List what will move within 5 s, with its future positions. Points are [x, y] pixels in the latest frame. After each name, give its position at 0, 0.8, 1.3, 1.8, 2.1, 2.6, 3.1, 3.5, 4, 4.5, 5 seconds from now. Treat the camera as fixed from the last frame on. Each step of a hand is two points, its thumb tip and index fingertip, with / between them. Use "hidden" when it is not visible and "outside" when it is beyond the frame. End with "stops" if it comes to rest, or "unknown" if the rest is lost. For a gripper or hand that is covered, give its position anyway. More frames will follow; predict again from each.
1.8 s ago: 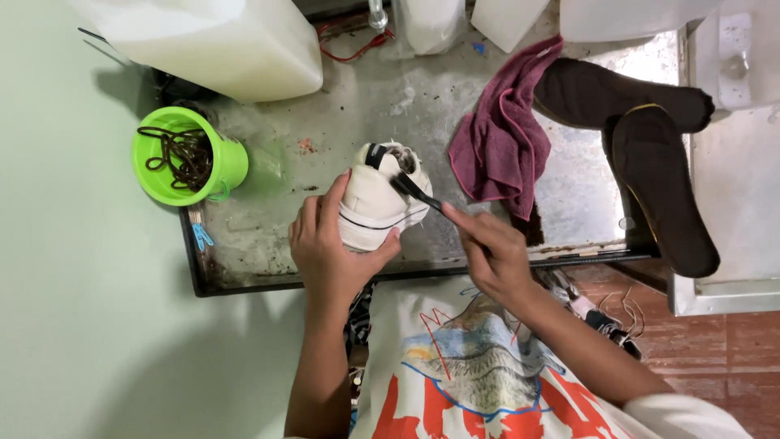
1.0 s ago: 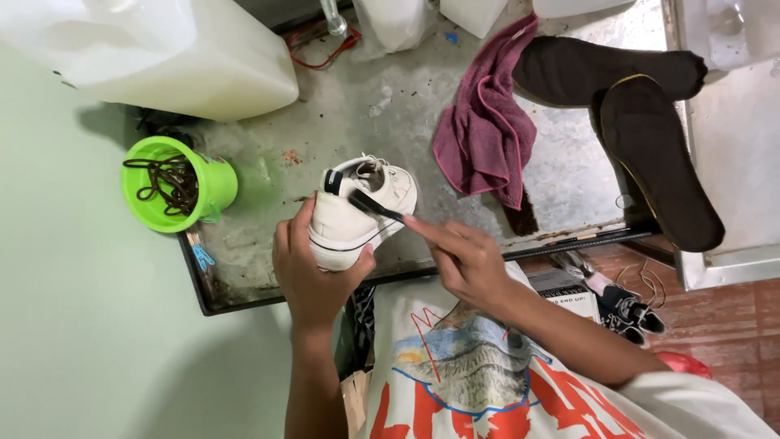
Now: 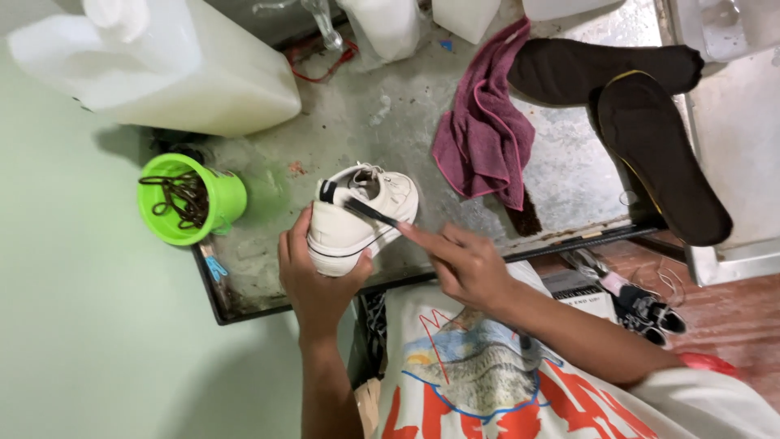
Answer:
white sneaker: [360, 219] [357, 224] [360, 222] [385, 206] [408, 191] [427, 184] [418, 181] [416, 187] [402, 191] [405, 187] [409, 187]
black toothbrush: [378, 216] [387, 234] [424, 203] [588, 146] [758, 53] [729, 42] [771, 10] [536, 180] [465, 225] [452, 224] [449, 226]
left hand: [368, 255]/[312, 208] [365, 257]/[304, 219] [354, 264]/[312, 213] [386, 249]/[388, 214] [433, 228]/[412, 200] [440, 207]/[438, 202] [427, 200]/[429, 201] [425, 208]/[416, 214] [408, 208]/[399, 213] [416, 203]/[407, 205] [418, 202]/[409, 204]
right hand: [438, 244]/[407, 226] [426, 245]/[406, 226] [454, 220]/[437, 203] [593, 165]/[588, 144] [755, 90]/[765, 62] [749, 56]/[741, 47] outside/[774, 35] [563, 167]/[559, 164] [485, 220]/[495, 201] [471, 213]/[490, 198] [475, 212]/[486, 195]

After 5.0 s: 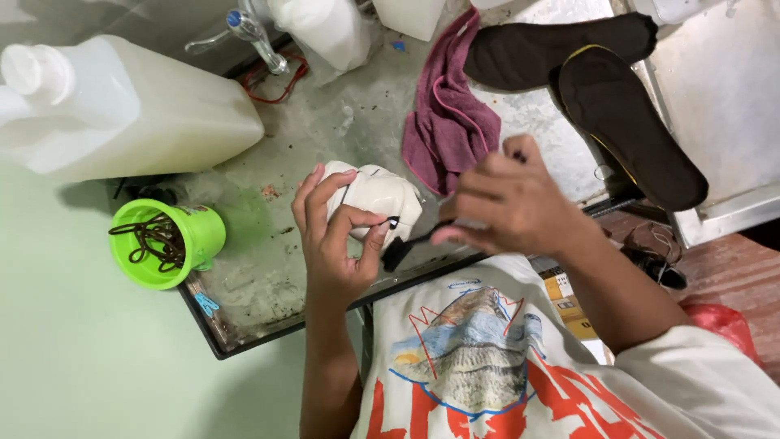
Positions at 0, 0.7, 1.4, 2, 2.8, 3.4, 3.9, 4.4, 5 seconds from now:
white sneaker: [373, 205] [354, 225] [350, 227] [352, 228] [336, 240] [345, 240] [375, 228] [454, 251] outside
black toothbrush: [418, 240] [419, 202] [398, 231] [394, 236] [398, 220] [443, 223] [633, 239] [739, 169] [779, 137]
left hand: [385, 220]/[377, 222] [363, 255]/[353, 261] [356, 266]/[341, 274] [357, 266]/[343, 275] [333, 287]/[319, 291] [354, 305]/[317, 278] [374, 247]/[331, 188] [428, 232]/[419, 275] outside
right hand: [442, 223]/[451, 203] [430, 200]/[435, 187] [412, 218]/[417, 205] [411, 220]/[416, 213] [406, 225]/[410, 226] [458, 233]/[461, 241] [704, 256]/[677, 254] outside outside

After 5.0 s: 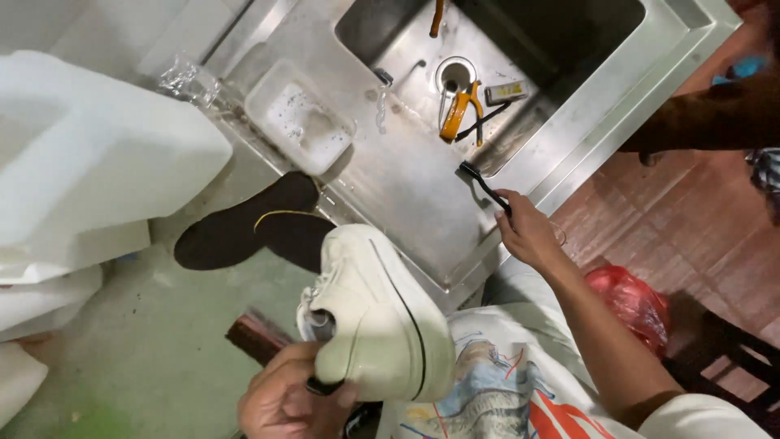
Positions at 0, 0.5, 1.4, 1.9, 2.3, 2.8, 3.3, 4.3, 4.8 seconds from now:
white sneaker: [378, 317] [524, 185] [521, 165] [505, 183] [490, 191] [504, 196] [507, 100] [480, 122] [482, 113]
black toothbrush: [486, 188] [575, 39] [412, 87] stops
small yellow-handled brush: [477, 112] [477, 112] [477, 112] [477, 112] [477, 112] [477, 112] [477, 108] [458, 54] [438, 68]
left hand: [357, 377]/[337, 374] [546, 222]/[497, 215] [548, 190]/[505, 199] [534, 204]/[496, 226] [516, 213]/[474, 236] [528, 226]/[491, 238] [519, 126]/[492, 133] [512, 127]/[485, 133] [508, 115]/[477, 115]
right hand: [499, 211]/[497, 190] [619, 73]/[610, 39] [471, 55]/[466, 51] unknown

